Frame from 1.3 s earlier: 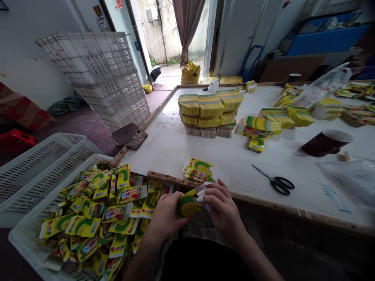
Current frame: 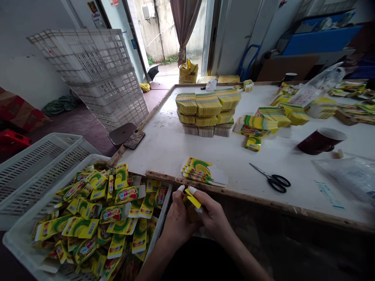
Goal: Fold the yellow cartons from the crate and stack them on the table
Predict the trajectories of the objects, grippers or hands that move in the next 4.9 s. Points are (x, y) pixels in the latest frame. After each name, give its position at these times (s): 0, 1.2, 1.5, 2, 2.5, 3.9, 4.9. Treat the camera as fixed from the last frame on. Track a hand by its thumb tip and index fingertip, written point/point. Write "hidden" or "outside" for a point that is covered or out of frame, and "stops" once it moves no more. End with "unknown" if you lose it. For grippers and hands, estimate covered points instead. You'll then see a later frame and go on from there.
yellow printed carton: (192, 203) (111, 226) stops
yellow printed carton: (199, 166) (200, 167) (171, 197) (186, 191) (185, 203) (187, 201) (130, 217)
left hand: (197, 218)/(187, 191) (150, 196)/(160, 189) (164, 199)/(176, 183) (177, 197)/(180, 187) (168, 195)/(162, 174) (190, 211)/(185, 190) (153, 190)/(160, 185)
right hand: (199, 205)/(189, 189) (212, 177)/(210, 165) (186, 211)/(188, 190) (189, 206)/(190, 196) (203, 206)/(195, 205) (197, 207)/(187, 188) (212, 177)/(209, 165)

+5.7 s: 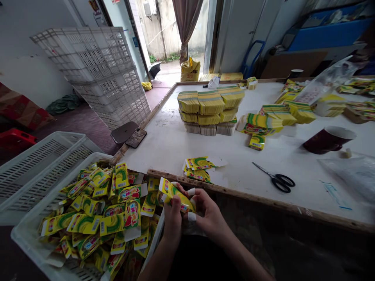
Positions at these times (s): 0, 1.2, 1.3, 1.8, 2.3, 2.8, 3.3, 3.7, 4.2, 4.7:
yellow printed carton: (178, 197) (197, 209) (198, 209) (196, 200) (189, 202) (168, 199) (148, 196) stops
yellow printed carton: (200, 163) (200, 163) (200, 163) (200, 163) (200, 163) (198, 165) (172, 192) (164, 195) (177, 191) (189, 199)
left hand: (173, 194)/(183, 194) (203, 222)/(195, 192) (202, 222)/(195, 191) (196, 212)/(190, 190) (191, 216)/(190, 191) (141, 197)/(157, 188) (167, 198)/(176, 180) (139, 207)/(165, 183) unknown
right hand: (183, 216)/(186, 197) (199, 196)/(196, 182) (196, 197)/(189, 187) (202, 201)/(192, 183) (194, 216)/(188, 206) (210, 171)/(205, 159) (189, 203)/(187, 186) (185, 210)/(183, 193) (184, 208)/(185, 192) (201, 202)/(193, 206)

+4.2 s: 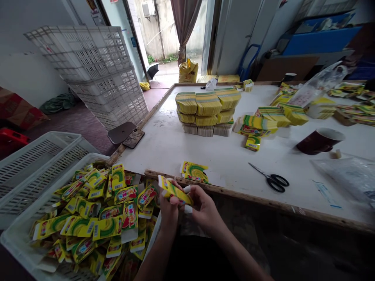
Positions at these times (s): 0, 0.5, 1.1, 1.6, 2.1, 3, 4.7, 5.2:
yellow printed carton: (175, 192) (186, 200) (192, 204) (189, 204) (192, 205) (172, 193) (139, 216) (139, 216)
yellow printed carton: (195, 171) (195, 171) (195, 171) (195, 171) (195, 171) (195, 171) (174, 198) (182, 193)
right hand: (182, 208)/(183, 193) (199, 202)/(191, 206) (196, 195)/(192, 186) (194, 210)/(183, 193) (201, 212)/(191, 208) (194, 194)/(194, 174) (175, 225)/(179, 208) (203, 198)/(197, 198)

